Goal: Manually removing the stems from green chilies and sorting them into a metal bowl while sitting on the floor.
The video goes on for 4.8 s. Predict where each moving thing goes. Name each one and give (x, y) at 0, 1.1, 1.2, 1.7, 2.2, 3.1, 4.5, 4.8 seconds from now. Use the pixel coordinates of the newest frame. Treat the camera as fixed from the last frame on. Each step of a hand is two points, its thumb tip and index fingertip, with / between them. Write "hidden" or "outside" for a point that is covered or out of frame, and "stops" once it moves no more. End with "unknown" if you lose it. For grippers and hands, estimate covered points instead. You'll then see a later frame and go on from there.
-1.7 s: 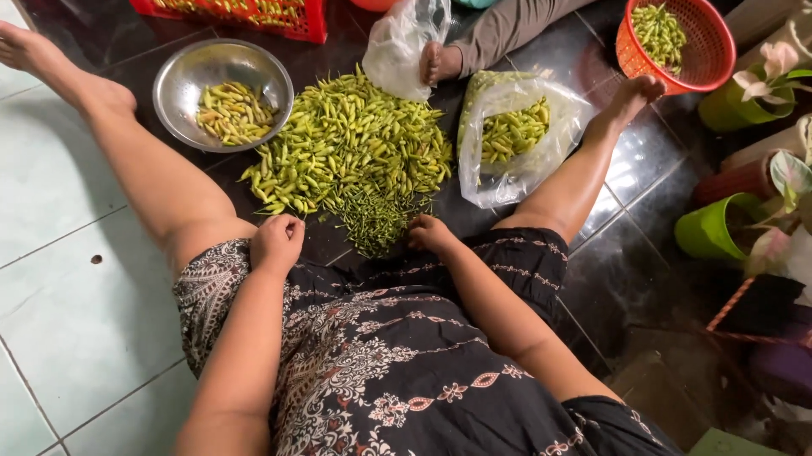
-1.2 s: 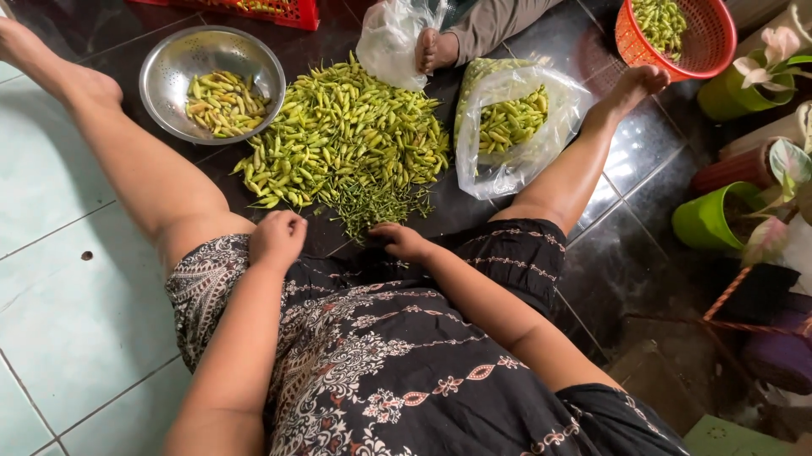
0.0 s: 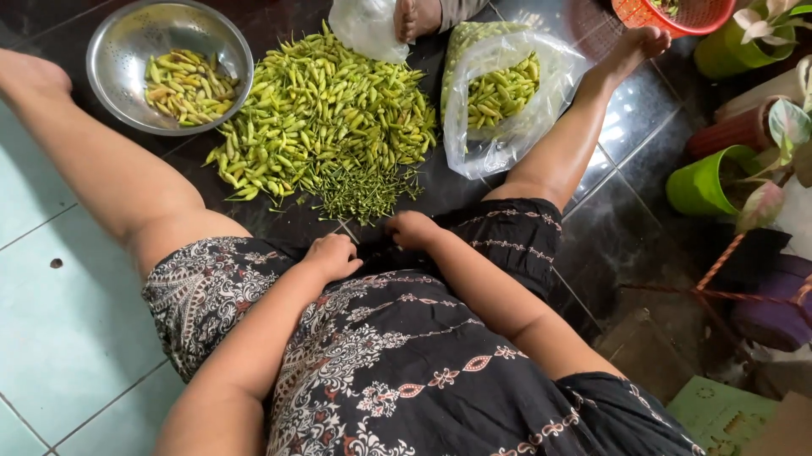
left hand: (359, 262)/(352, 260) (357, 247)/(344, 241) (362, 246)/(345, 241) (326, 187)/(327, 188) (346, 231)/(339, 233) (339, 181)/(336, 187) (255, 188)/(254, 189) (293, 204)/(283, 202)
right hand: (394, 237)/(389, 236) (402, 263)/(409, 250) (399, 265)/(405, 250) (386, 211)/(388, 201) (392, 243)/(396, 228) (391, 204)/(388, 199) (410, 216)/(403, 215) (388, 239)/(386, 241)

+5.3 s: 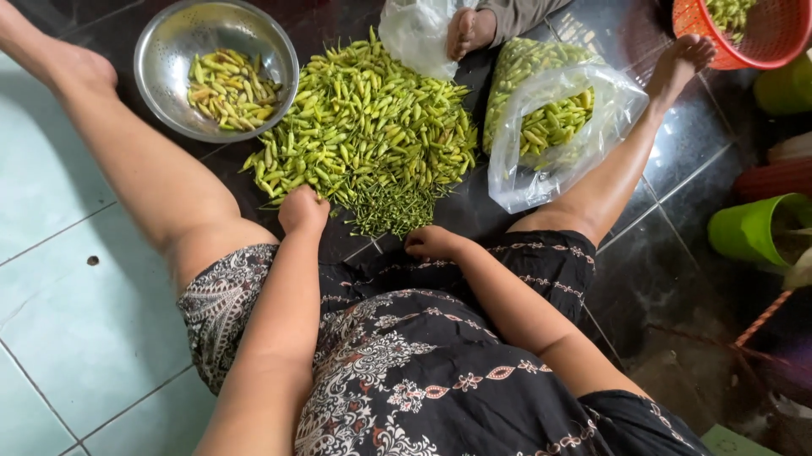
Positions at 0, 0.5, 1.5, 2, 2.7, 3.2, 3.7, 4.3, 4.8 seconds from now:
handful of green chilies: hidden hidden (368, 235) (354, 215) (332, 182) (349, 184) (348, 182) (370, 193) (365, 200)
left hand: (322, 202)/(314, 206) (320, 199)/(318, 197) (375, 246)/(373, 241) (346, 207)/(347, 209) (340, 173)/(342, 169) (367, 180)/(363, 176) (364, 180)/(359, 173) (377, 193)/(378, 191) (380, 201)/(378, 203)
right hand: (409, 252)/(407, 251) (414, 255)/(413, 250) (378, 240)/(380, 239) (414, 215)/(413, 213) (407, 166)/(403, 160) (399, 143)/(396, 138) (410, 130)/(411, 132) (384, 188)/(385, 187) (395, 191)/(397, 195)

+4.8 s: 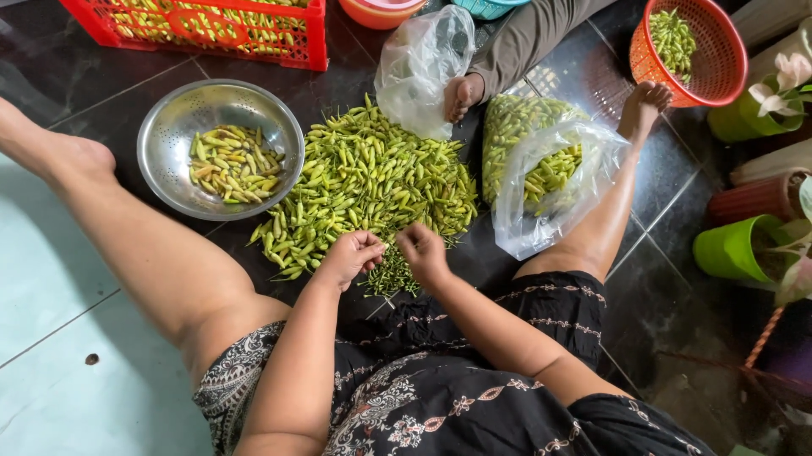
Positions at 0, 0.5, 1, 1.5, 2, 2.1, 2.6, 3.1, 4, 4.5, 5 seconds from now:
handful of green chilies: (368, 248) (278, 219) (307, 222) (346, 222) (351, 223) (321, 217) (281, 219) (322, 217) (341, 222) (312, 218) (298, 226)
left hand: (384, 248)/(381, 249) (270, 206)/(276, 204) (307, 201)/(307, 205) (351, 217)/(348, 217) (363, 220)/(363, 220) (331, 205)/(335, 207) (268, 201)/(275, 203) (339, 210)/(336, 207) (357, 220)/(355, 222) (328, 209)/(330, 213) (296, 212)/(297, 202)
right hand: (397, 236)/(400, 239) (370, 218)/(371, 211) (332, 199)/(337, 193) (360, 222)/(364, 220) (387, 216)/(391, 218) (399, 219)/(402, 222) (341, 227)/(349, 217) (362, 210)/(365, 212) (363, 211)/(375, 221) (400, 193)/(404, 202) (346, 241)/(345, 229)

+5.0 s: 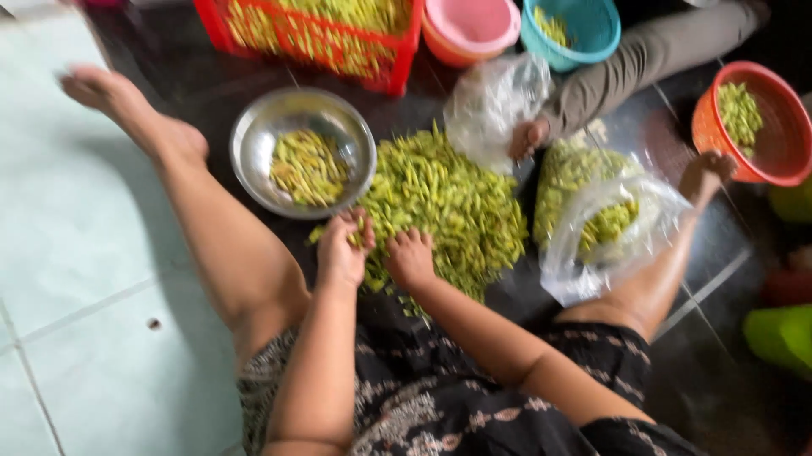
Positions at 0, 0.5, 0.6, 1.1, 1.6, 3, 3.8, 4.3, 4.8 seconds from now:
handful of green chilies: (354, 236) (376, 275) (392, 272) (425, 304) (420, 315) (391, 317) (393, 317) (399, 315) (400, 317)
left hand: (354, 222)/(357, 213) (388, 249)/(384, 258) (406, 252)/(404, 255) (443, 311)/(440, 308) (438, 321)/(436, 316) (401, 301)/(401, 302) (401, 297)/(402, 301) (408, 297)/(409, 297) (412, 293)/(409, 295)
right hand: (389, 257)/(391, 245) (417, 271)/(416, 267) (433, 281)/(433, 276) (448, 301)/(455, 308) (446, 316)/(450, 318) (439, 309)/(438, 286) (443, 302)/(447, 298) (447, 298)/(450, 292) (446, 296)/(450, 291)

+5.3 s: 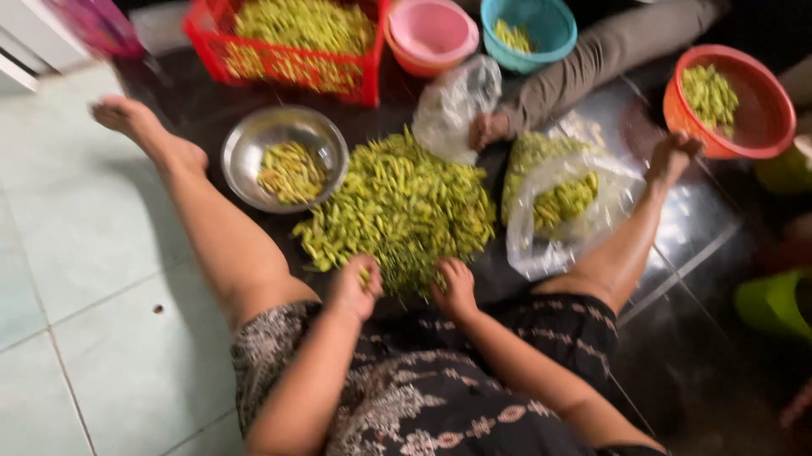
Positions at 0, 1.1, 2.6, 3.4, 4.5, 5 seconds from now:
handful of green chilies: (365, 275) (309, 242) (381, 272) (322, 241) (300, 239) (301, 240)
left hand: (373, 259)/(367, 262) (305, 224)/(307, 228) (394, 266)/(390, 267) (320, 225)/(319, 227) (292, 218)/(292, 219) (289, 219)/(288, 221)
right hand: (431, 283)/(435, 270) (339, 262)/(340, 260) (398, 268)/(401, 271) (391, 279)/(394, 276) (330, 264)/(337, 259) (323, 286)/(328, 284)

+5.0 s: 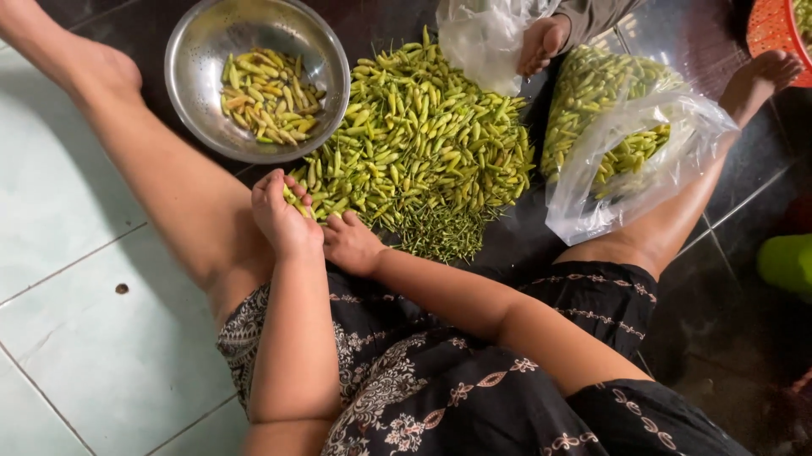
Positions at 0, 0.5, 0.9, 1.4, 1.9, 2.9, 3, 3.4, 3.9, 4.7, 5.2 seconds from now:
handful of green chilies: (296, 200) (369, 206) (382, 217) (299, 187) (299, 195) (395, 220) (386, 218) (364, 211) (346, 204) (373, 198) (371, 199)
left hand: (276, 172)/(275, 174) (381, 199)/(379, 200) (403, 229)/(396, 221) (283, 170)/(289, 169) (284, 166)/(281, 166) (415, 228)/(410, 227) (407, 215)/(402, 213) (368, 202)/(379, 196) (346, 187)/(340, 179) (393, 198)/(391, 193) (393, 199)/(388, 196)
right hand: (323, 250)/(328, 248) (408, 204)/(408, 204) (406, 217)/(409, 218) (392, 217)/(390, 211) (313, 225)/(320, 224) (430, 195)/(441, 205) (445, 187)/(455, 192) (367, 240)/(368, 235) (362, 233)/(370, 233) (399, 194)/(403, 188) (400, 195)/(401, 197)

